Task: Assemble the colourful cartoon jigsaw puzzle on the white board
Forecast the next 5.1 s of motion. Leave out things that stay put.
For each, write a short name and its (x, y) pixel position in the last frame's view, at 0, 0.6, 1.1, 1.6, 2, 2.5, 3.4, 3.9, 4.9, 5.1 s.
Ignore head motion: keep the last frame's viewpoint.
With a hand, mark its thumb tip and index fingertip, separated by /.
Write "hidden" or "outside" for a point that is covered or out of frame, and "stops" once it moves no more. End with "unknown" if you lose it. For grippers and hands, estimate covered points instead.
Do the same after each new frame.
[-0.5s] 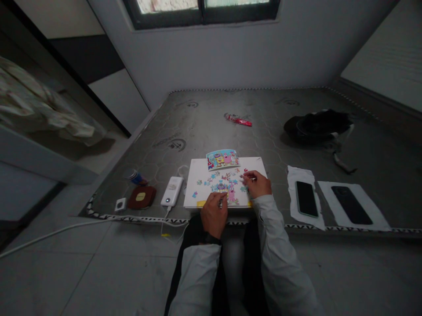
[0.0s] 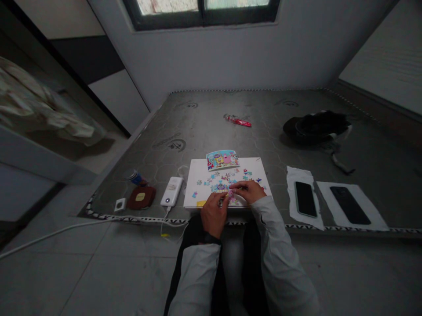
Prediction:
left hand: (229, 198)/(228, 194) (227, 196)/(229, 193) (229, 198)/(231, 194) (229, 199)/(231, 194) (233, 202)/(236, 198) stops

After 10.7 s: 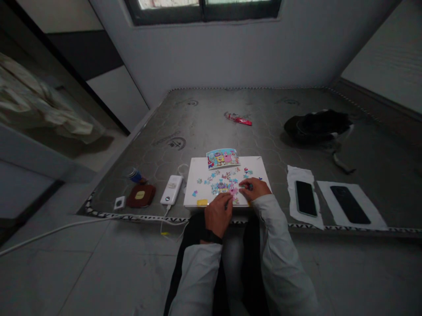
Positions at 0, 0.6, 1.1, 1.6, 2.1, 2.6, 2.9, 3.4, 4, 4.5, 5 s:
right hand: (241, 189)/(240, 185) (238, 192)/(236, 187) (238, 194)/(237, 187) (239, 191)/(237, 187) (242, 186)/(241, 183) (238, 188)/(236, 186) (238, 188)/(237, 186) (239, 189)/(237, 187) (243, 183)/(242, 182) (252, 180)/(251, 179) (260, 181)/(260, 180)

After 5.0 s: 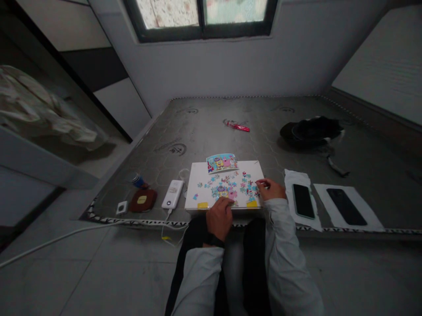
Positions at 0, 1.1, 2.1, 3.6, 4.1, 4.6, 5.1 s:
light blue jigsaw piece: (249, 192) (243, 191) (235, 186) (227, 191) stops
left hand: (227, 207)/(234, 203) (229, 204)/(235, 203) (226, 202)/(233, 198) (224, 198)/(227, 190) stops
right hand: (258, 184)/(258, 183) (244, 193)/(242, 188) (239, 186)/(236, 184) (232, 190)/(228, 188) stops

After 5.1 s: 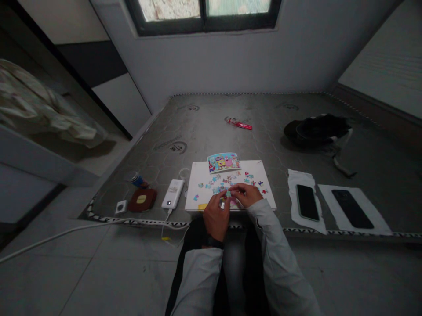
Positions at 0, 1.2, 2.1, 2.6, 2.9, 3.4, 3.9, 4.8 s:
light blue jigsaw piece: (228, 194) (228, 193) (227, 193) (229, 192) (229, 191) (222, 186) stops
right hand: (233, 193)/(229, 191) (232, 192)/(228, 190) (232, 193)/(229, 190) (232, 192)/(233, 192) (233, 190)/(233, 191) (226, 183)/(228, 186) (226, 183)/(229, 185) (254, 180)/(255, 182)

